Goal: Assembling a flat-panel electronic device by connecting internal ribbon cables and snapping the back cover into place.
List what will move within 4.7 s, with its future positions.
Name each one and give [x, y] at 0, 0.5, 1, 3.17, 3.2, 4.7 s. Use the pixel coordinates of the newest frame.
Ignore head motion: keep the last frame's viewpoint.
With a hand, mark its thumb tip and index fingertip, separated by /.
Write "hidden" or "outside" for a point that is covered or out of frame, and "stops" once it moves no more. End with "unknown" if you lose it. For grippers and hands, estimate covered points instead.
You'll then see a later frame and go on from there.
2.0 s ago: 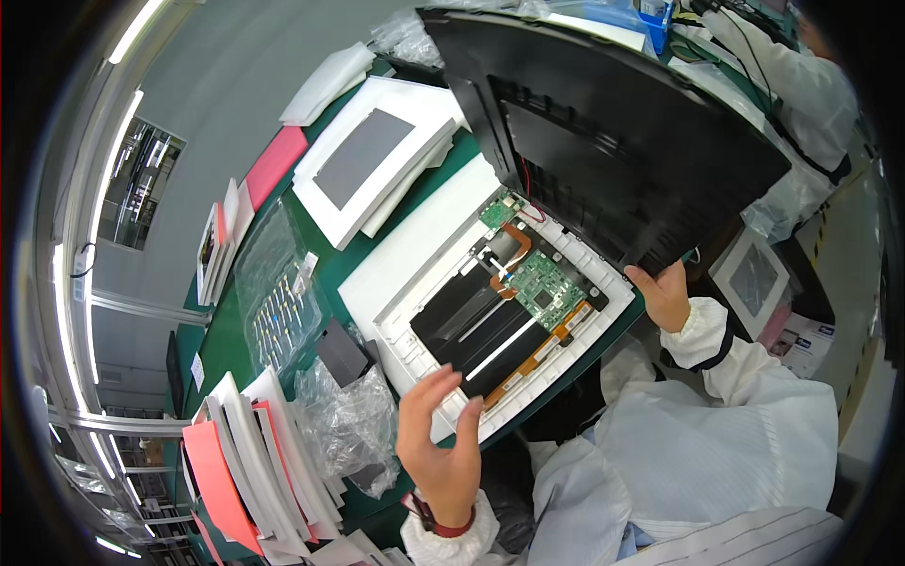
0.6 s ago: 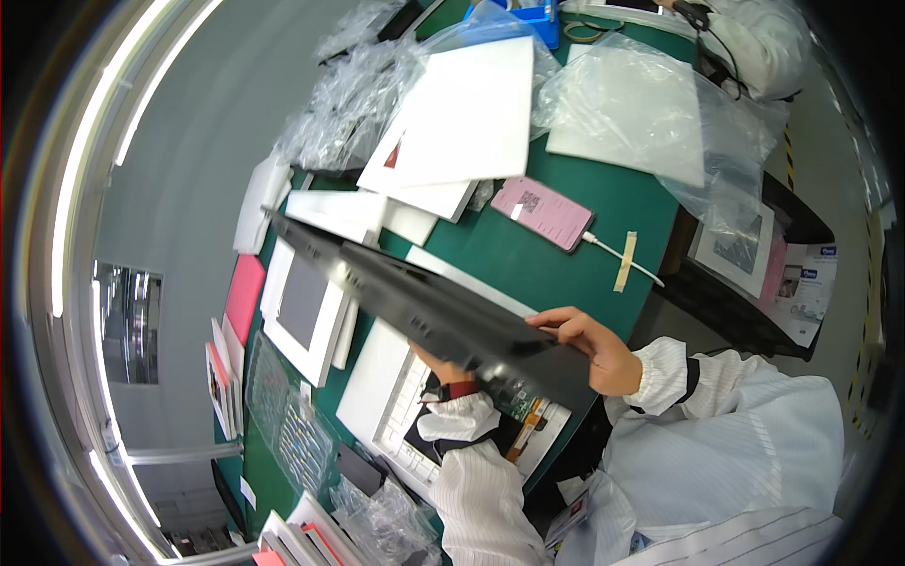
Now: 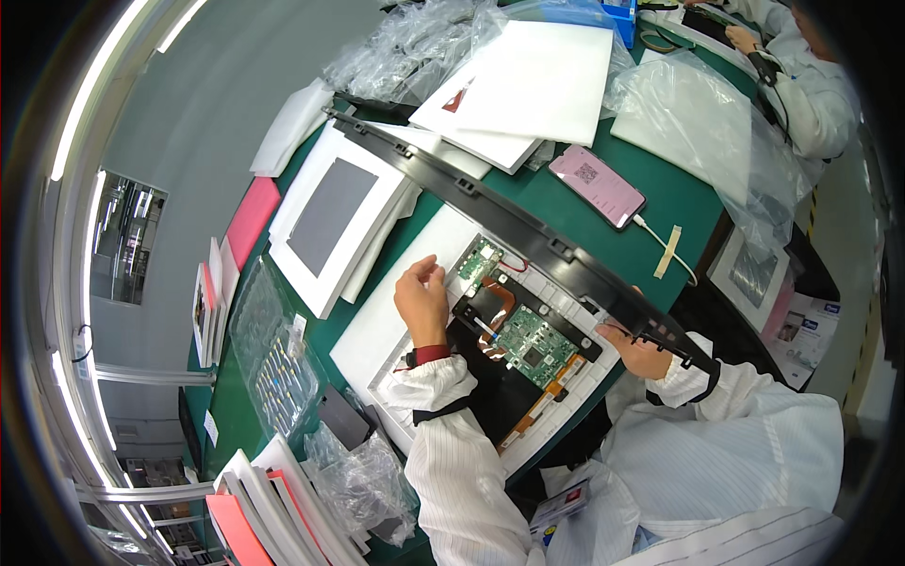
black plastic back cover: [530, 238] [580, 198] [576, 201] [619, 141] [620, 140] [550, 163]
left hand: [443, 268]/[432, 258] [457, 265]/[451, 260] [456, 266]/[454, 263] [464, 260]/[463, 254] [464, 260]/[463, 254] [431, 410]/[416, 388]
right hand: [600, 331]/[607, 315] [611, 323]/[604, 315] [613, 330]/[602, 310] [634, 305]/[656, 248] [635, 304]/[657, 248] [609, 285]/[612, 251]

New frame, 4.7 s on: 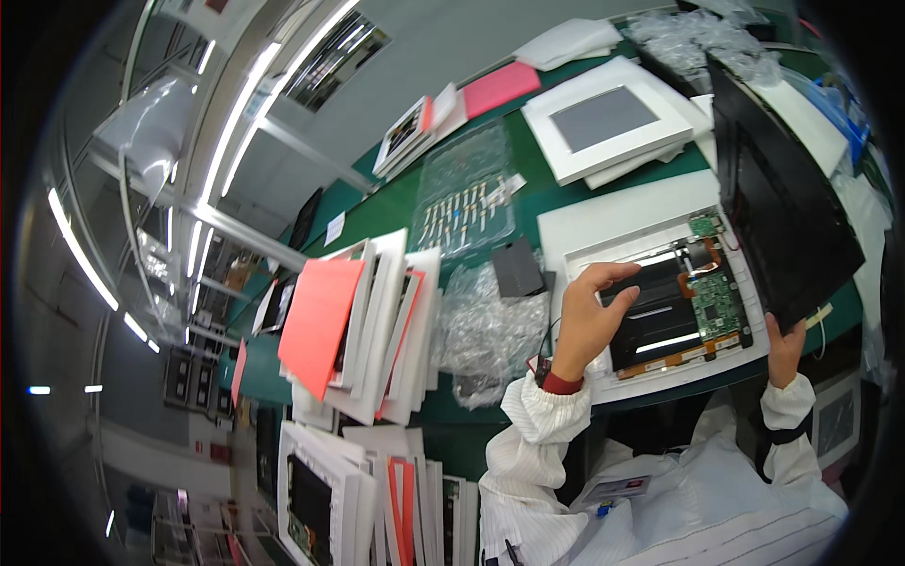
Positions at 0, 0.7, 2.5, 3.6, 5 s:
black plastic back cover: [781, 198] [789, 192] [751, 213] [769, 210] [796, 207]
left hand: [633, 291]/[633, 267] [534, 395]/[529, 379] [604, 387]/[603, 375] [603, 395]/[601, 382] [583, 389]/[583, 381]

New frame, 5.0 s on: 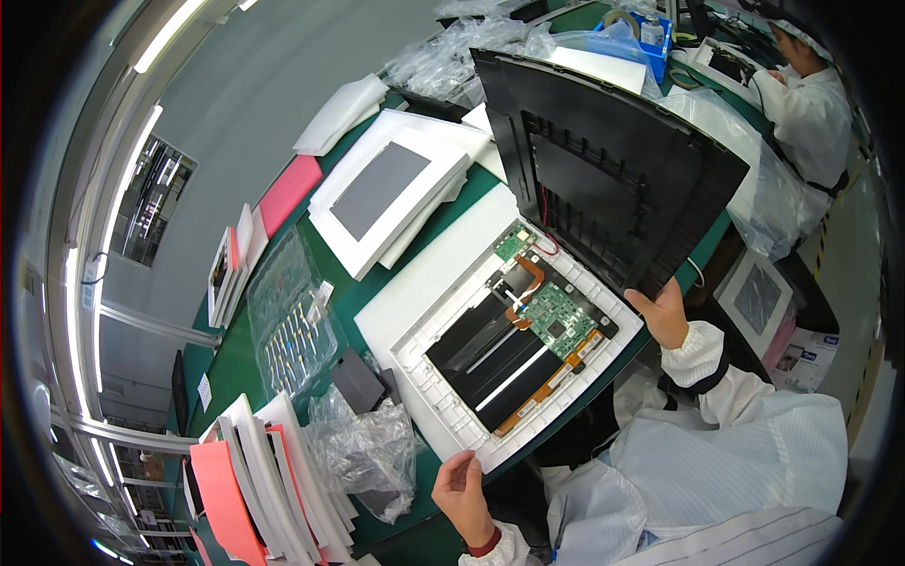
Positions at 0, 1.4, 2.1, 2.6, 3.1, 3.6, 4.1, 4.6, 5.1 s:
black plastic back cover: [601, 170] [508, 389] [467, 448] stops
black back cover in clear plastic bag: hidden hidden hidden [509, 541] [555, 525] [539, 471] [514, 507] [478, 484] [490, 385]
left hand: [475, 460]/[470, 454] [516, 528]/[504, 536] [482, 521]/[487, 522] [529, 532]/[531, 532] [576, 544]/[562, 544] [545, 541]/[512, 552] outside outside/[429, 560] [469, 522]/[418, 481]
right hand: [627, 293]/[635, 255] [628, 317]/[587, 327] [650, 420]/[635, 420] [521, 517]/[502, 516] [566, 494]/[555, 498] [615, 457]/[604, 457] [593, 413]/[594, 395] [642, 366]/[617, 365] [735, 343]/[645, 334]

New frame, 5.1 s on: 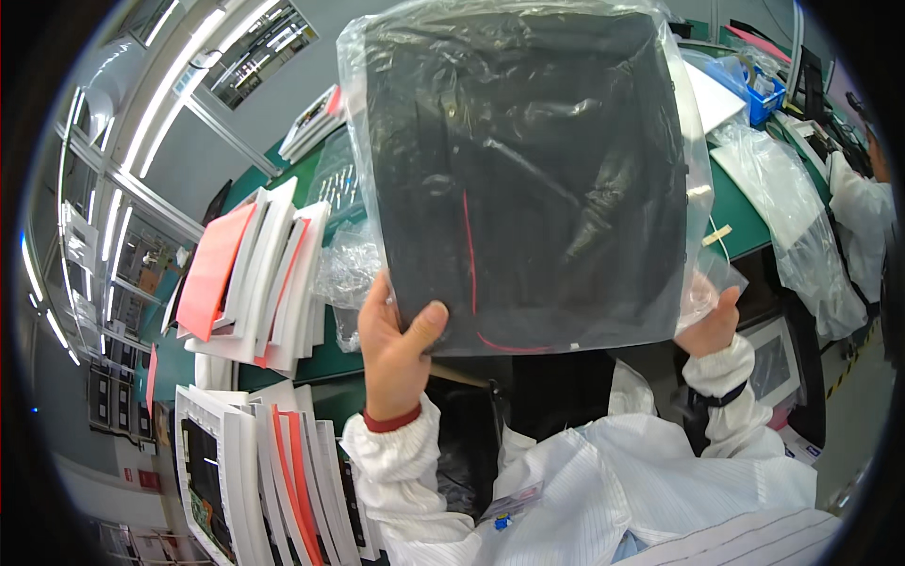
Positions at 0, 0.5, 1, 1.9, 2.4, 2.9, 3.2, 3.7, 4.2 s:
black back cover in clear plastic bag: [526, 181] [533, 194] [589, 235] [646, 248] [642, 243] [640, 244] [638, 236] [558, 224] [339, 246]
left hand: [443, 300]/[418, 251] [418, 266]/[414, 231] [436, 258]/[452, 218] [556, 306]/[548, 290] [541, 305]/[533, 299] [526, 315]/[515, 312] [523, 316]/[510, 314] [447, 335]/[448, 317] [326, 348]/[318, 337]
right hand: [743, 288]/[664, 252] [765, 238]/[679, 232] [700, 284]/[674, 259] [676, 358]/[669, 319] [655, 369]/[650, 341] [637, 374]/[640, 339] [635, 371]/[631, 346] [567, 356]/[565, 331] [564, 364]/[546, 345]

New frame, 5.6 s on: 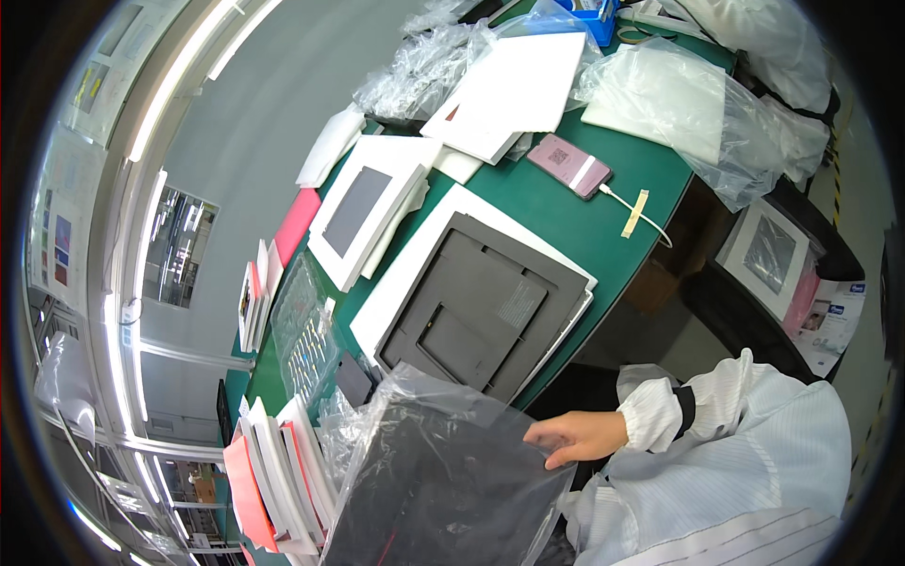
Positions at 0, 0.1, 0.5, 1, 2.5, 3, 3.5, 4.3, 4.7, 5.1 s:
black back cover in clear plastic bag: [445, 481] [452, 499] outside [507, 554] outside outside outside outside stops
small dark rectangular plate: [353, 381] [353, 381] [353, 381] [353, 381] [353, 381] [353, 381] [353, 381] [353, 381] [347, 375] [326, 383]
left hand: outside outside outside outside outside outside outside [340, 413]/[319, 407] [366, 374]/[331, 384] [336, 385]/[315, 393]
right hand: [546, 468]/[526, 445] [549, 493]/[534, 471] [551, 525]/[533, 512] [553, 476]/[530, 462] [496, 445]/[501, 455] [501, 447]/[506, 457] [539, 462]/[534, 463] [579, 427]/[552, 441] [582, 426]/[562, 425] [599, 307]/[590, 304]

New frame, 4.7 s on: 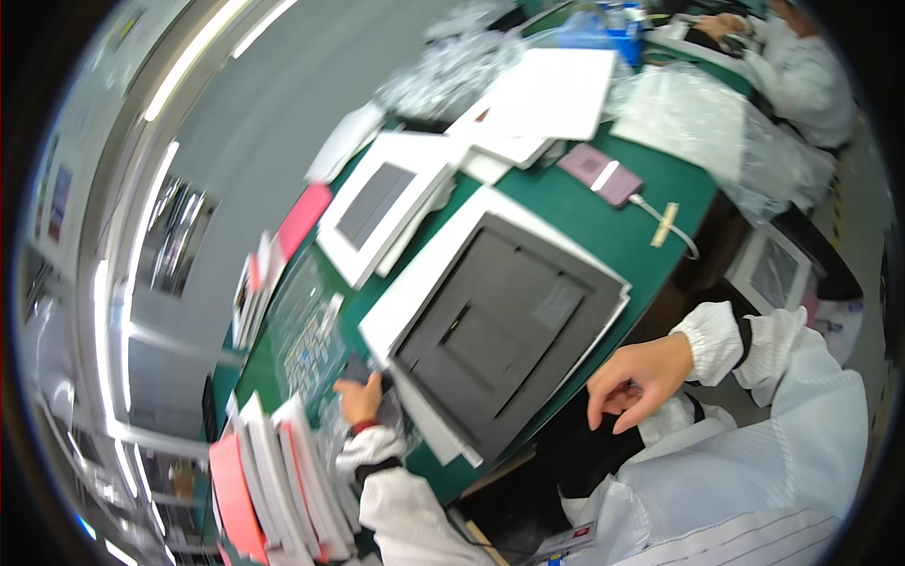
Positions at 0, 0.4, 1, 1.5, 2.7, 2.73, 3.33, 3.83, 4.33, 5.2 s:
small dark rectangular plate: [356, 374] [334, 380] [367, 387] [375, 399] [356, 397] [357, 397] [394, 364] [565, 197] [586, 193] [593, 193]
white charging cable: [665, 224] [665, 224] [632, 204] [620, 201] [631, 203] [629, 204] [642, 209] [632, 214] stops
left hand: [375, 374]/[336, 382] [343, 383]/[319, 390] [380, 392]/[339, 396] [586, 209]/[575, 204] [352, 378]/[321, 387] [359, 379]/[324, 392] [428, 373]/[350, 341] [556, 167]/[505, 177] [575, 165]/[548, 176] [592, 167]/[535, 177]
right hand: [621, 428]/[600, 428] [638, 311]/[628, 308] [632, 214]/[645, 207] [624, 205]/[628, 202] [633, 211]/[633, 209] [635, 211]/[634, 209] [645, 216]/[643, 215] [637, 222]/[632, 219] stops

